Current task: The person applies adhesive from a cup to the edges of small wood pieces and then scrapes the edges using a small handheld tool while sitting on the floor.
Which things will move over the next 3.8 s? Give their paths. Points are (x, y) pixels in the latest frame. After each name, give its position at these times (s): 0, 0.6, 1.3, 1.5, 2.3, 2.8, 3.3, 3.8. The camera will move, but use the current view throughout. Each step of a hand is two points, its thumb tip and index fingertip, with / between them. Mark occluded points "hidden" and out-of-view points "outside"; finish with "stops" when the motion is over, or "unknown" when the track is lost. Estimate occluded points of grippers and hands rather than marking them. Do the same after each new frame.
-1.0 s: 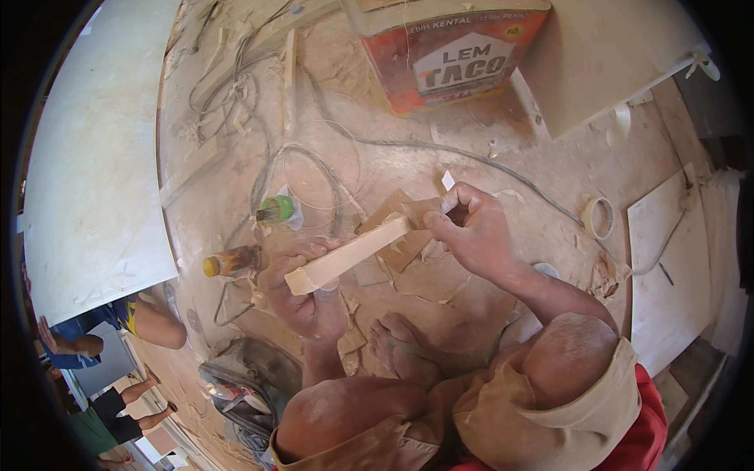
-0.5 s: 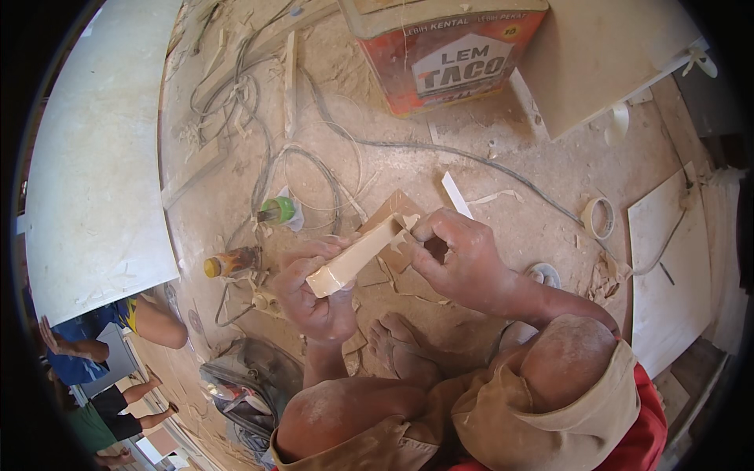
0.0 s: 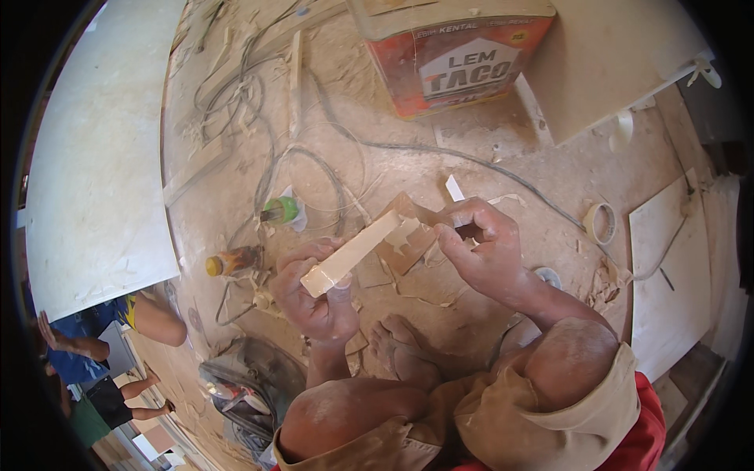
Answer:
small pale wood strip: (351, 253) (359, 253) (354, 241) (356, 239) (351, 234) (303, 207) (473, 136) (442, 142)
small folded sandpaper piece: (423, 215) (401, 240) (405, 226) (388, 240) (393, 237) (396, 239) (472, 237) (472, 237)
left hand: (347, 274)/(306, 262) (361, 267)/(327, 255) (357, 260)/(317, 253) (348, 255)/(311, 252) (330, 244)/(300, 245) (266, 223)/(236, 207) (451, 107)/(403, 61) (435, 111)/(383, 67)
right hand: (440, 231)/(449, 229) (411, 256)/(419, 250) (417, 240)/(422, 236) (404, 270)/(406, 263) (410, 266)/(410, 258) (405, 242)/(408, 226) (494, 160)/(497, 95) (474, 200)/(487, 120)

